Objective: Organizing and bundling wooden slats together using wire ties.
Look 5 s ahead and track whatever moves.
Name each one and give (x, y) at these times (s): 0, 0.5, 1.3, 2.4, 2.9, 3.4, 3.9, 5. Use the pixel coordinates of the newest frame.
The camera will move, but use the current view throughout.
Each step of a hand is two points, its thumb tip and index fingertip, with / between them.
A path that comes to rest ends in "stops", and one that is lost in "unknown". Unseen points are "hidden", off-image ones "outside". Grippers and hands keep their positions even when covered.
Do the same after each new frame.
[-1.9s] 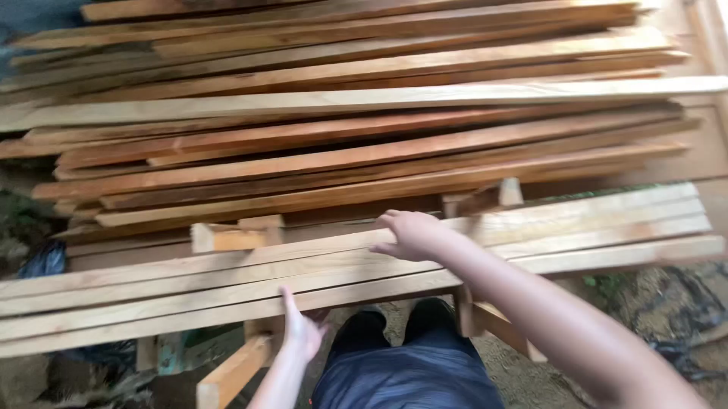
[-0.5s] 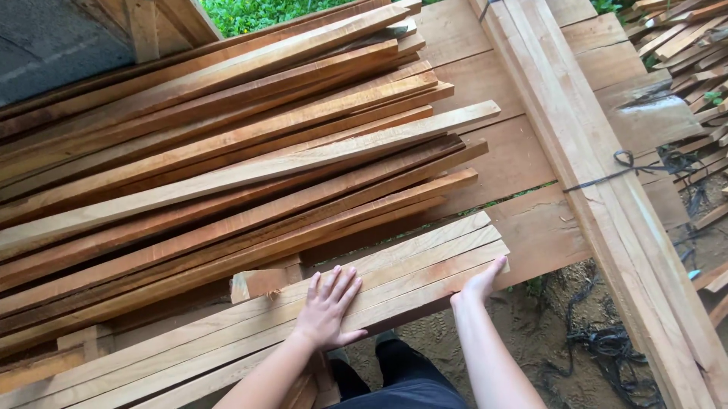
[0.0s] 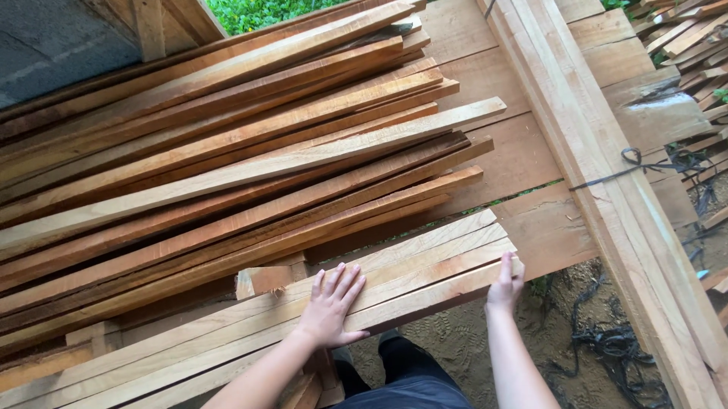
stack of pale wooden slats: (193, 356) (193, 352) (206, 363) (220, 349) stops
left hand: (366, 336)/(361, 276) (368, 334)/(362, 275) (251, 383)/(226, 337) outside/(148, 361) (170, 407)/(148, 366) outside outside outside
right hand: (507, 253)/(509, 249) (512, 249)/(507, 246) (312, 368)/(311, 312) outside/(165, 356) (148, 401)/(156, 332) outside/(106, 385) outside/(9, 402) outside/(74, 371)

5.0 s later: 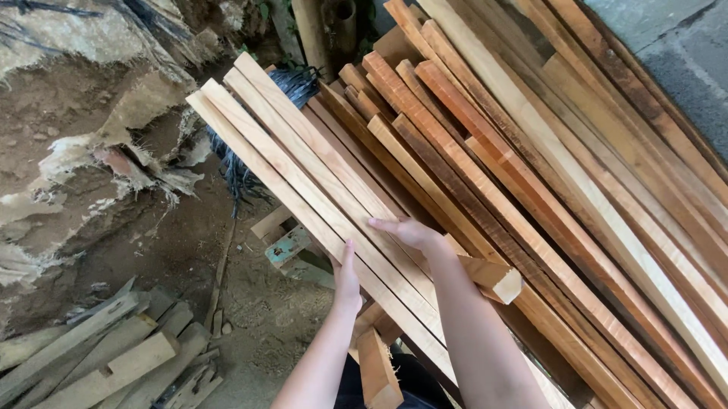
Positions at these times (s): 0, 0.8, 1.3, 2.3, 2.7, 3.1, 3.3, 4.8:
stack of pale wooden slats: (455, 341) (453, 327) (458, 333) (445, 350) (451, 348) (455, 354) (458, 359) (461, 356)
left hand: (351, 240)/(336, 244) (352, 240)/(349, 238) (357, 230)/(340, 244) (465, 371)/(449, 374) (470, 355)/(451, 347) (481, 367)/(467, 357) (490, 380)/(475, 370) (353, 253)/(341, 252)
right hand: (368, 225)/(393, 222) (367, 224)/(382, 223) (378, 230)/(402, 209) (516, 370)/(524, 365) (511, 365)/(504, 333) (524, 378)/(511, 346) (536, 395)/(517, 364) (383, 244)/(407, 222)

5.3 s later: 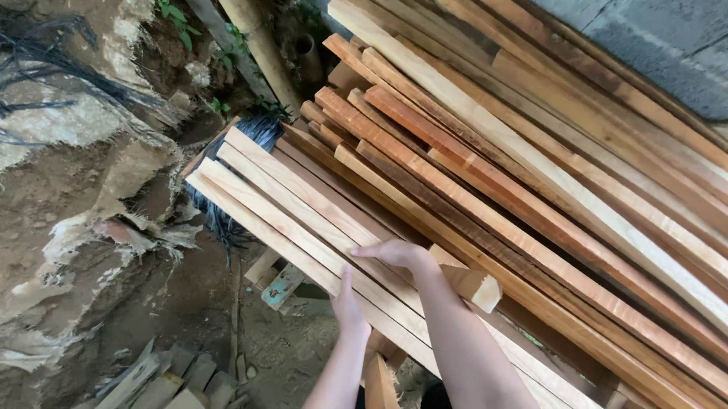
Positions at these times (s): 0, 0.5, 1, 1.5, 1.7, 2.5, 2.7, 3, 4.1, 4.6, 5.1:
stack of pale wooden slats: (461, 347) (482, 351) (482, 351) (482, 351) (482, 351) (495, 345) (494, 344) (496, 346) stops
left hand: (346, 269)/(347, 270) (355, 274)/(320, 275) outside/(558, 394) outside/(564, 373) outside/(564, 369) outside/(569, 371) outside/(567, 370) stops
right hand: (350, 256)/(371, 256) (382, 294)/(399, 259) outside/(601, 404) outside/(617, 400) outside/(613, 401) outside outside outside outside/(518, 404) outside/(517, 404) outside/(511, 399)

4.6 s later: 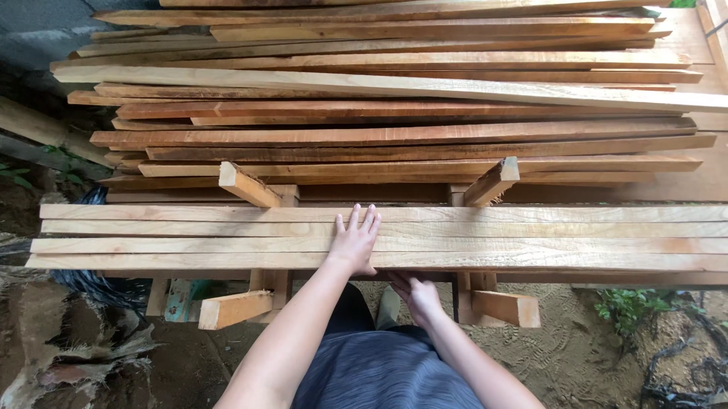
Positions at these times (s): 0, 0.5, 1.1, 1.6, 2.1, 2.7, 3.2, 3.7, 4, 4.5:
stack of pale wooden slats: (381, 239) (382, 238) (381, 238) (381, 239) (378, 249) (385, 254) (390, 264) (382, 273) stops
left hand: (372, 276)/(378, 214) (373, 276)/(379, 213) (374, 276)/(379, 213) (372, 275)/(377, 212) (384, 218)/(368, 213) (381, 218)/(369, 224) (381, 228)/(371, 233) (391, 241)/(381, 236) (394, 238)/(382, 230) (391, 236)/(379, 228)
right hand: (409, 275)/(401, 267) (406, 277)/(397, 267) (409, 274)/(401, 266) (410, 254)/(396, 263) (399, 206)/(415, 193) (383, 225)/(420, 232) (383, 233)/(410, 243) (397, 236)/(423, 242) (396, 232)/(400, 243) (391, 232)/(415, 238)

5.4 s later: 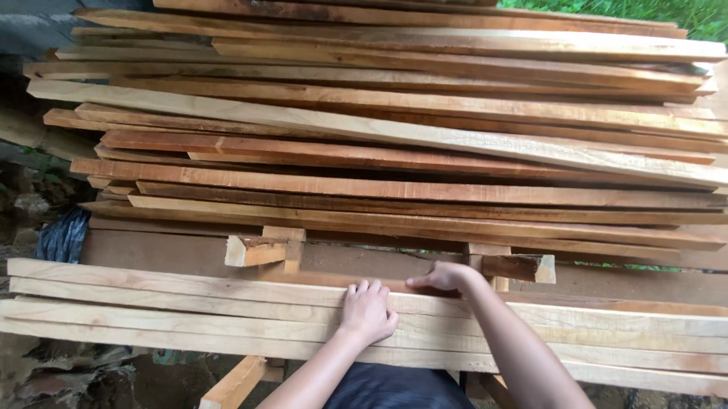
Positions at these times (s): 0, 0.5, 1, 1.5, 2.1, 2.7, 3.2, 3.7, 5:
left hand: (390, 311)/(382, 297) (389, 314)/(383, 296) (388, 314)/(383, 296) (387, 311)/(383, 295) (387, 312)/(382, 294) (387, 298)/(376, 301) (388, 375)/(379, 303) (379, 361)/(382, 308) (304, 327)/(317, 321)
right hand: (407, 283)/(421, 285) (400, 292)/(414, 286) (399, 292)/(414, 288) (392, 291)/(402, 290) (383, 289)/(392, 290) (394, 286)/(410, 305) (385, 337)/(409, 295) (382, 336)/(406, 294) (465, 344)/(444, 335)

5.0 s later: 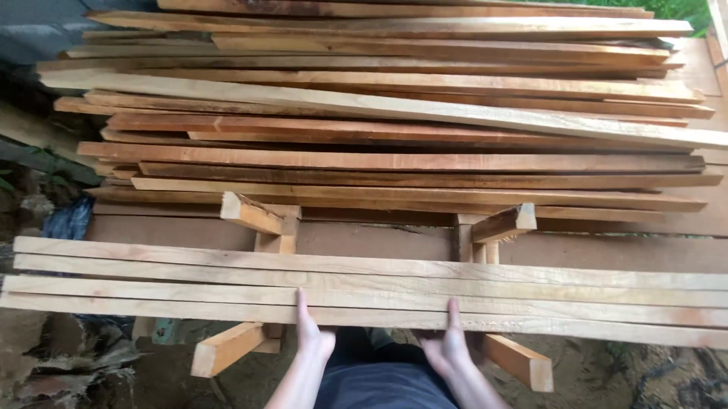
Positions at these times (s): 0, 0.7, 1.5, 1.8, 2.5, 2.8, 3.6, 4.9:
stack of pale wooden slats: (373, 293) (370, 264) (361, 271) (347, 268) (297, 274) (283, 271) (289, 275) (282, 273)
left hand: (300, 290)/(313, 291) (296, 263)/(311, 263) (305, 270)/(317, 271) (325, 322)/(336, 321) (200, 279)/(224, 274) (205, 282)/(224, 280) (216, 283)/(240, 278) (90, 317)/(90, 303)
right hand: (454, 304)/(435, 301) (404, 291)/(391, 301) (338, 251)/(377, 243) (332, 244)/(344, 227) (189, 252)/(234, 234) (182, 254)/(230, 242) (190, 253)/(230, 233) (142, 328)/(157, 326)

